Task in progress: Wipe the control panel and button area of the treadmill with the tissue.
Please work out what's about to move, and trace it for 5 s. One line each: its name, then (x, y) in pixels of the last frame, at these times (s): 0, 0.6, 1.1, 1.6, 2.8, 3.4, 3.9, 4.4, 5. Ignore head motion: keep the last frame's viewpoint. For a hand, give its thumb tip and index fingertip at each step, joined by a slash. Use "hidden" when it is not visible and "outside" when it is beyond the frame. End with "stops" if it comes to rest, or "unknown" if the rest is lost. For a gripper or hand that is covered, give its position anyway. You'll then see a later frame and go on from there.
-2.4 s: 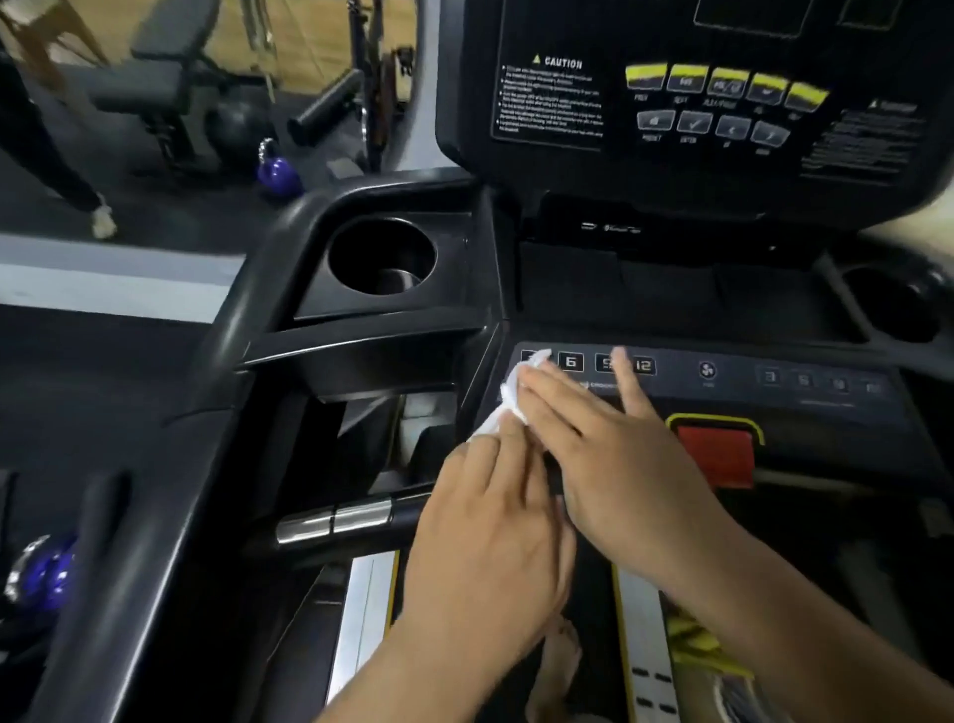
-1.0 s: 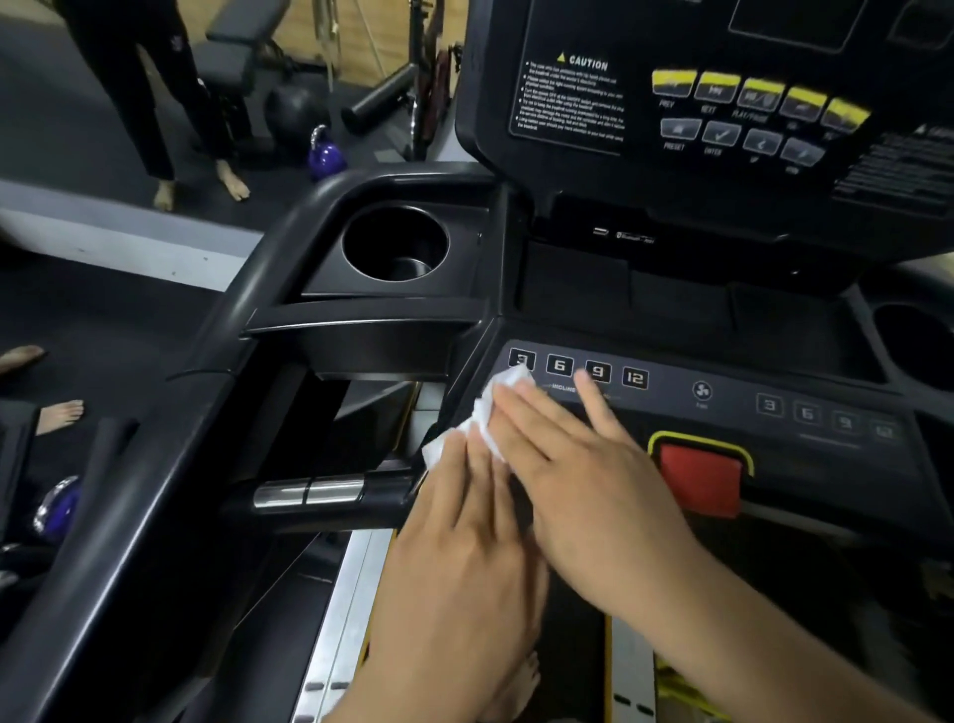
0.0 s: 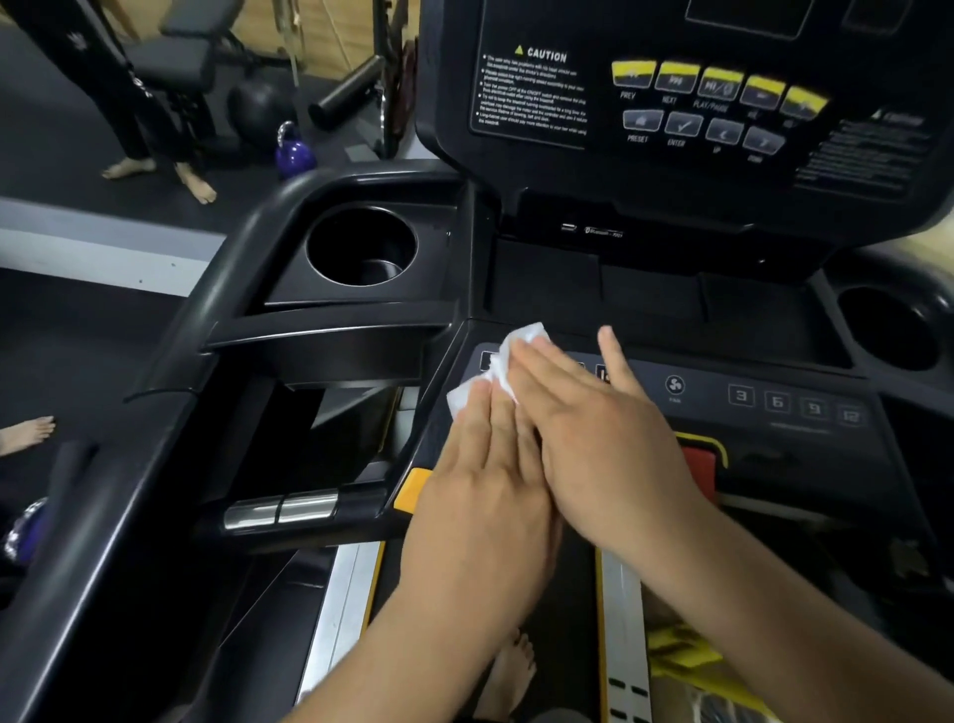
white tissue: (499, 368) (535, 385) (561, 362) (582, 405) (635, 415) (663, 379) (693, 416) (734, 391) (753, 417)
left hand: (541, 470)/(514, 389) (547, 493)/(539, 411) (574, 473)/(576, 392) (569, 524)/(572, 439) (606, 510)/(615, 451) (639, 473)/(651, 411) (682, 506)/(679, 453) (709, 463)/(700, 409) (675, 493)/(720, 428)
right hand: (534, 421)/(515, 369) (590, 436)/(551, 376) (596, 420)/(579, 365) (625, 472)/(596, 401) (670, 507)/(642, 424) (689, 458)/(678, 379) (717, 516)/(698, 419) (752, 491)/(738, 401) (779, 525)/(766, 431)

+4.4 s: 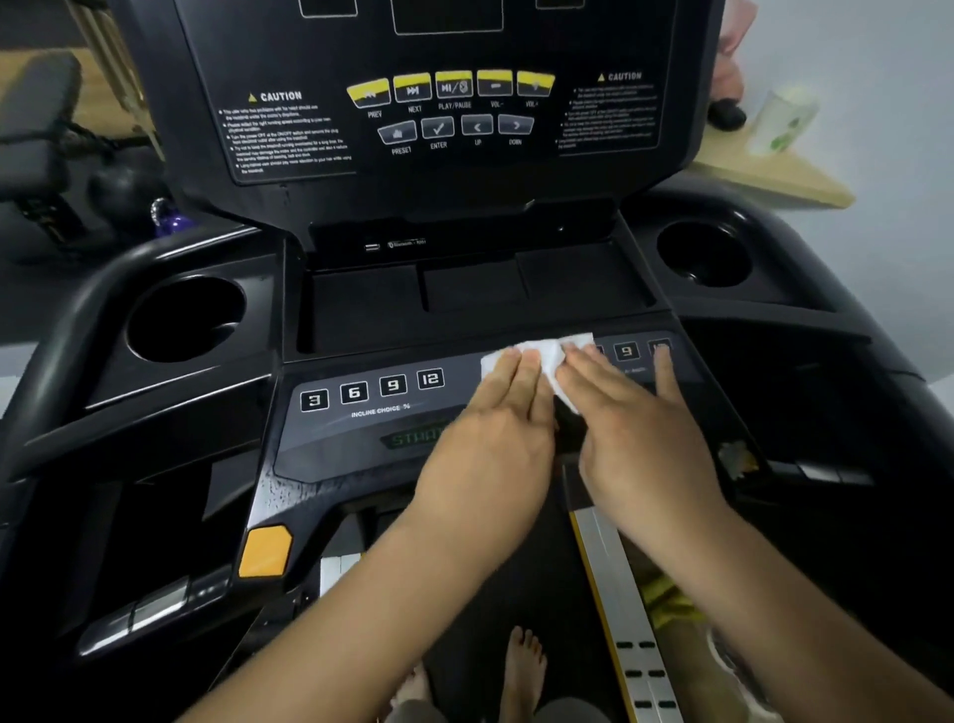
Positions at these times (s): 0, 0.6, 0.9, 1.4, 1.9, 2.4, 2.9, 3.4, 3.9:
white tissue: (547, 358) (574, 375) (595, 344) (629, 377) (656, 383) (671, 355) (650, 356) (668, 416) (687, 392)
left hand: (529, 433)/(528, 382) (522, 468)/(551, 394) (567, 407)/(618, 336) (610, 458)/(614, 417) (650, 455)/(631, 413) (686, 430)/(661, 381) (671, 453)/(639, 408) (648, 492)/(635, 428) (679, 466)/(665, 401)
right hand: (591, 443)/(558, 365) (622, 466)/(590, 384) (634, 422)/(605, 343) (670, 461)/(640, 386) (687, 479)/(664, 398) (690, 421)/(676, 353) (669, 402)/(657, 334) (715, 499)/(686, 427) (697, 483)/(690, 407)

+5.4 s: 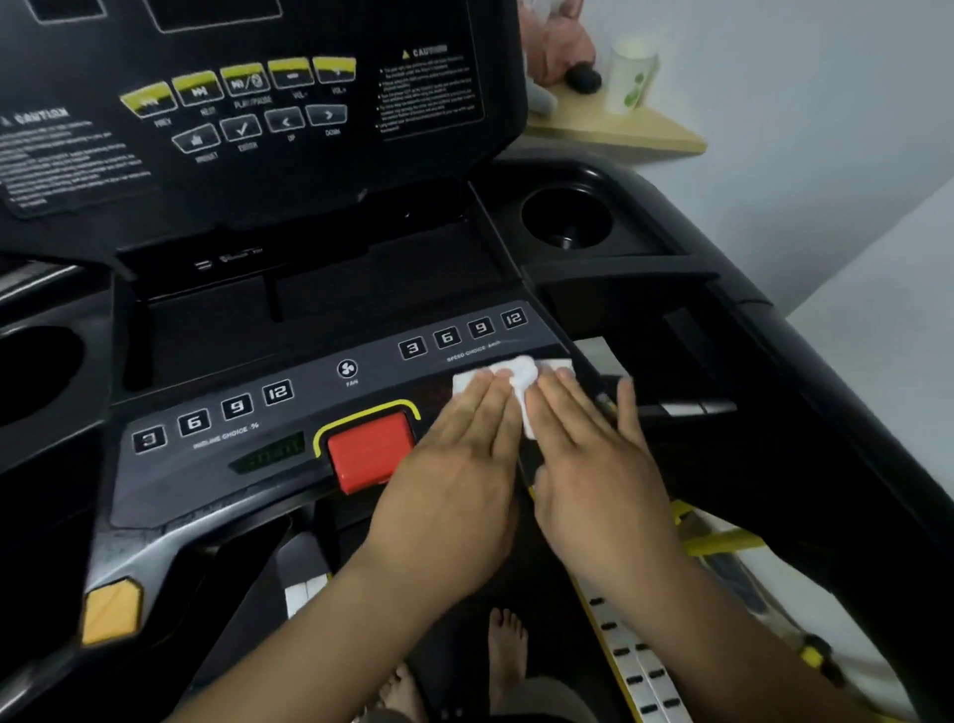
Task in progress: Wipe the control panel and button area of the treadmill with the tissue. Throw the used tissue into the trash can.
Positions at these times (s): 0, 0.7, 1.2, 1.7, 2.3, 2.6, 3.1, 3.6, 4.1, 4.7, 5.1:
white tissue: (519, 376) (418, 368) (335, 366) (211, 444) (130, 437) (162, 521) (150, 546) (213, 503) (223, 705) outside hidden
left hand: (497, 467)/(501, 392) (413, 468)/(404, 386) (373, 469)/(329, 385) (255, 557)/(183, 454) (212, 557)/(122, 450) (188, 627)/(138, 559) (136, 607)/(160, 558) (186, 563)/(220, 520) (152, 721)/(191, 706) outside unknown
right hand: (545, 465)/(535, 390) (464, 460)/(431, 372) (376, 432)/(325, 338) (244, 503)/(212, 423) (201, 493)/(122, 418) (218, 591)/(191, 501) (201, 596)/(177, 536) (268, 559)/(246, 498) (269, 715)/(230, 712) outside unknown

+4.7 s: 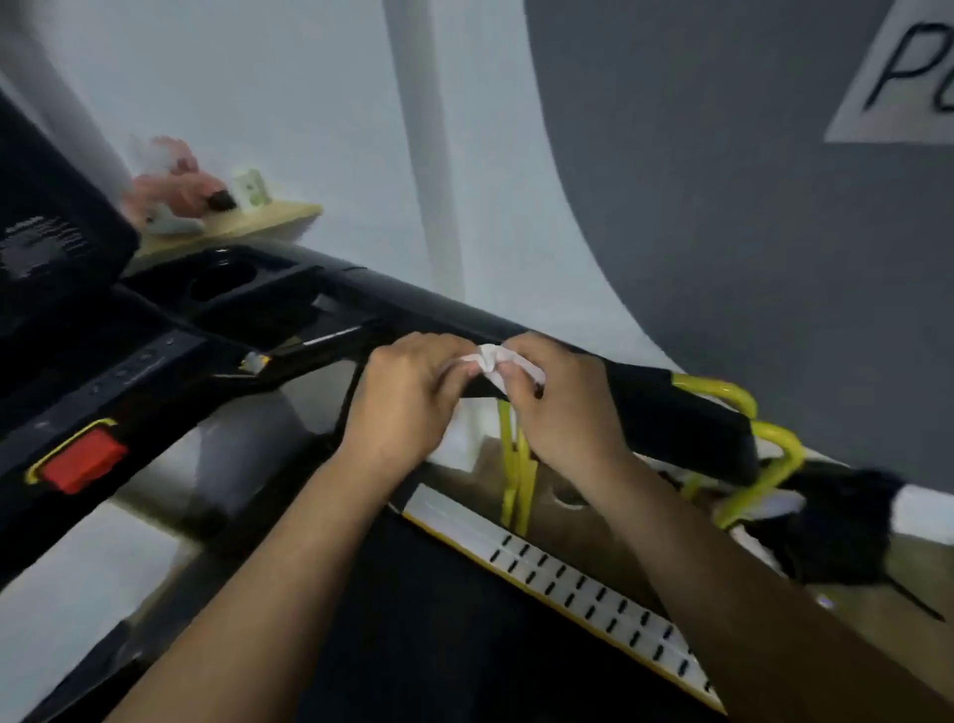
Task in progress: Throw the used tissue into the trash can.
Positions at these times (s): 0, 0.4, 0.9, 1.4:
white tissue: (492, 362) (751, 429) outside outside
left hand: (469, 367)/(476, 354) (697, 436)/(736, 419) outside outside
right hand: (506, 356)/(496, 357) (806, 467)/(778, 435) outside outside

